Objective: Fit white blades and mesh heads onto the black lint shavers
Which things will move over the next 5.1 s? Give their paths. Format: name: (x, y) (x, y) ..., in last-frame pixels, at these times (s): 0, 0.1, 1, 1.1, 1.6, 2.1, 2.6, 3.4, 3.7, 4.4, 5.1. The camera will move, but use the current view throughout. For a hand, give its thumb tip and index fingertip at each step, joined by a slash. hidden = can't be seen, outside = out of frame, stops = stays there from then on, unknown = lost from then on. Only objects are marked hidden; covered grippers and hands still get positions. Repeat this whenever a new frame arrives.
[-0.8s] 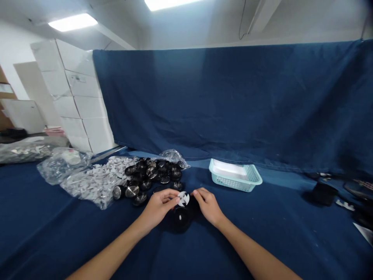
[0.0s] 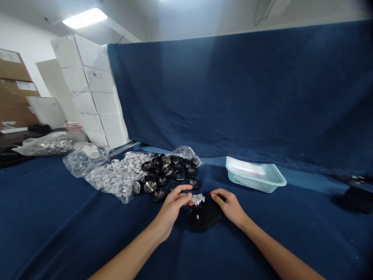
white round blade: (198, 200) (199, 201) (200, 213) (199, 212) (200, 213) (199, 212) (198, 210) (198, 213) (199, 213) stops
left hand: (191, 194)/(193, 188) (193, 196)/(194, 191) (195, 204)/(196, 212) (195, 203)/(195, 211) (194, 204)/(195, 213) (193, 203)/(195, 212) (193, 202)/(193, 212) (193, 208)/(200, 213) (193, 211)/(204, 216) (196, 210)/(203, 217) (197, 211)/(203, 216)

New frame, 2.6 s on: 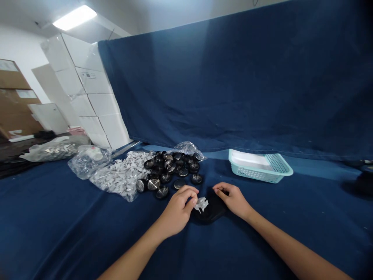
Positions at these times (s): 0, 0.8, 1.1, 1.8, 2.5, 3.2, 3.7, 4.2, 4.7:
left hand: (195, 197)/(197, 207) (196, 203)/(203, 208) (196, 206)/(207, 210) (199, 205)/(206, 211) (200, 206)/(207, 210) (201, 205)/(205, 208) (200, 205)/(204, 209) (197, 195)/(198, 210) (207, 214)/(207, 222)

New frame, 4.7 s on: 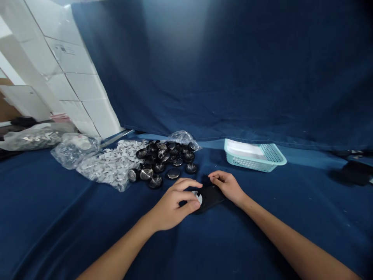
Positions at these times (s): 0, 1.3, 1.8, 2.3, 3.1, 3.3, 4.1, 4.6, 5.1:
left hand: (199, 203)/(199, 211) (194, 195)/(194, 201) (193, 193)/(194, 203) (201, 206)/(199, 209) (206, 219)/(201, 212) (198, 203)/(196, 202) (202, 211)/(198, 213) (199, 205)/(194, 205) (139, 158)/(138, 156)

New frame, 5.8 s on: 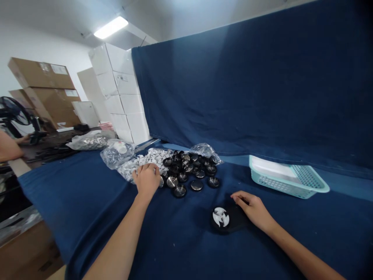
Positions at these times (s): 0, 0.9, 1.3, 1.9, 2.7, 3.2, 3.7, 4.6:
black lint shaver: (231, 217) (231, 216) (231, 216) (232, 214) (227, 203) (229, 194) (229, 193) (227, 195)
white round blade: (221, 217) (221, 217) (221, 217) (221, 217) (210, 195) (216, 185) hidden hidden
black-rimmed metal mesh head: (161, 181) (166, 175) (165, 178) (223, 212) (230, 171) (215, 178) (217, 180) (212, 183)
left hand: (157, 169)/(158, 169) (164, 180)/(166, 170) (165, 177)/(165, 173) (228, 210)/(227, 210) (234, 191)/(241, 170) (211, 191)/(222, 176) (217, 196)/(223, 180) (223, 185)/(211, 187)
right hand: (234, 196)/(230, 199) (235, 195)/(231, 198) (235, 195)/(231, 198) (233, 194)/(229, 197) (233, 212)/(229, 193) (233, 202)/(233, 188) (232, 202)/(233, 187) (228, 206)/(229, 188)

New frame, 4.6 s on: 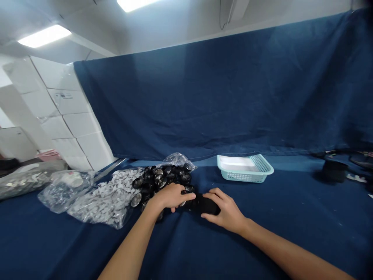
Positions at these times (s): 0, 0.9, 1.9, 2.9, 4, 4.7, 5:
black lint shaver: (202, 205) (211, 197) (245, 221) (256, 232) (255, 224) (256, 222) (268, 245)
black-rimmed metal mesh head: (185, 198) (194, 190) (226, 210) (230, 215) (236, 219) (239, 219) (240, 224)
left hand: (196, 196)/(187, 200) (201, 193)/(196, 179) (233, 221)/(231, 198) (231, 227)/(234, 207) (242, 224)/(239, 212) (251, 240)/(239, 209) (247, 242)/(241, 209)
right hand: (204, 216)/(203, 197) (215, 207)/(212, 191) (254, 234)/(245, 212) (268, 230)/(255, 211) (258, 236)/(253, 209) (260, 224)/(251, 207) (259, 215)/(245, 212)

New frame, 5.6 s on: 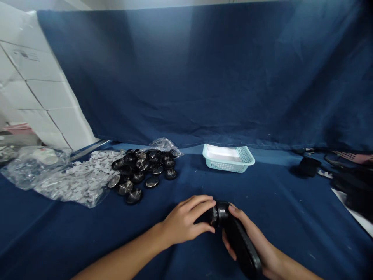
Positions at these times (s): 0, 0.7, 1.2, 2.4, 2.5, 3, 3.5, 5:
black lint shaver: (236, 235) (232, 232) (231, 235) (235, 228) (236, 227) (234, 230) (232, 230) (230, 230)
black-rimmed metal mesh head: (213, 215) (211, 214) (209, 220) (213, 209) (213, 208) (210, 215) (209, 212) (208, 215)
left hand: (214, 232)/(216, 204) (216, 214)/(212, 210) (208, 199)/(212, 229) (225, 248)/(232, 243) (229, 256)/(236, 251) (205, 204)/(208, 199) (198, 194)/(204, 197) (215, 225)/(207, 201)
right hand: (229, 206)/(220, 227) (229, 212)/(221, 205) (227, 218)/(221, 206) unknown

